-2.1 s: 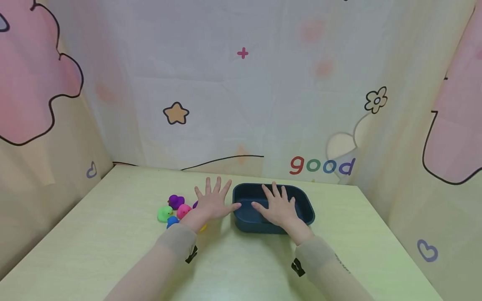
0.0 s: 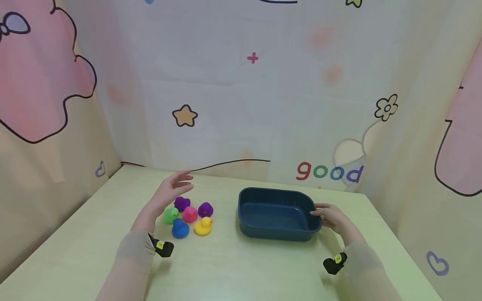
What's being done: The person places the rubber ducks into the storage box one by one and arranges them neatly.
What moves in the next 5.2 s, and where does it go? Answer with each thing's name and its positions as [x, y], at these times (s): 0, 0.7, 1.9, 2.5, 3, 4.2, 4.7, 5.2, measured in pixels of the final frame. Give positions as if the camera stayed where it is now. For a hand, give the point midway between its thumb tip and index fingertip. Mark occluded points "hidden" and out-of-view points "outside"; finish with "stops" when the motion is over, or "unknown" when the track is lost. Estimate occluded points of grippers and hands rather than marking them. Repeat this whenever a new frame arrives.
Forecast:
green rubber duck: [171, 216] [171, 216] [171, 214] [170, 212] [161, 203] [179, 191] [214, 182] [260, 185]
left hand: [198, 176] [180, 193] [182, 211] [182, 209] [172, 199] [188, 187] [221, 181] [263, 183]

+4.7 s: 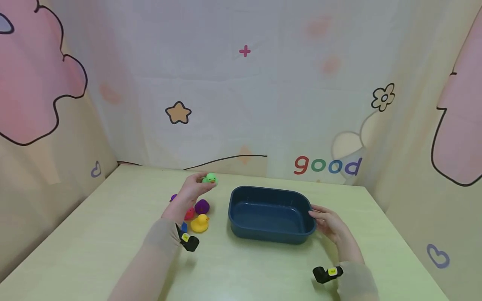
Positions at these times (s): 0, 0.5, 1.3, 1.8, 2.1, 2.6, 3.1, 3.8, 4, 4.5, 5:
green rubber duck: [210, 179] [256, 180] [293, 199] [294, 207] [292, 210] stops
left hand: [217, 177] [260, 178] [295, 196] [296, 204] [295, 207] [291, 205] [264, 183] [196, 171] [186, 177] [182, 187] [183, 195]

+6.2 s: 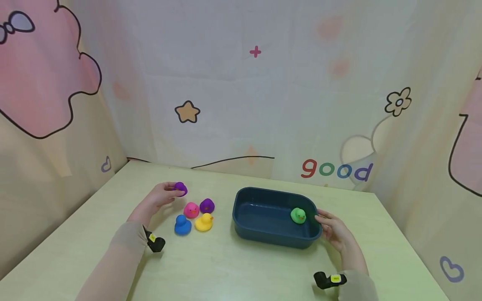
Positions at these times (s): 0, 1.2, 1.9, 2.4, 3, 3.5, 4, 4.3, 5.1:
purple rubber duck: [180, 189] [185, 187] [220, 184] [254, 185] [281, 198] [288, 205] [285, 208] [285, 209] [282, 214]
left hand: [189, 186] [194, 184] [226, 181] [258, 182] [285, 195] [292, 203] [288, 207] stops

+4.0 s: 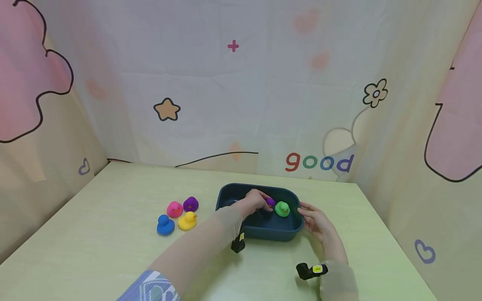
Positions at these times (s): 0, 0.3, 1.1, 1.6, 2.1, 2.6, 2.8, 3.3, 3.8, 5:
left hand: [273, 202] [272, 204] [271, 202] [262, 185] [225, 172] [195, 176] [190, 180] [185, 195] [186, 202] [181, 198]

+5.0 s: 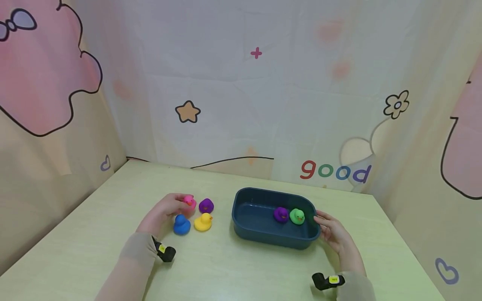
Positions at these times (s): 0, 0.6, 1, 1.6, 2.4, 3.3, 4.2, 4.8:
pink rubber duck: [188, 203] [185, 200] [188, 197] [194, 189] [234, 181] [263, 198] [265, 209] [263, 212]
left hand: [197, 199] [195, 195] [196, 193] [202, 185] [240, 177] [268, 194] [270, 207] [266, 208]

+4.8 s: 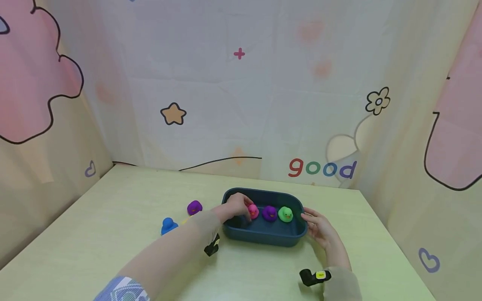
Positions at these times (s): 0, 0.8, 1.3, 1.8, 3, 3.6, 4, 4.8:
purple rubber duck: [194, 207] [194, 207] [194, 207] [194, 207] [195, 207] [193, 203] [190, 197] [187, 197]
left hand: [255, 208] [223, 182] [198, 184] [199, 196] [202, 203] [200, 199] [197, 194] [195, 193]

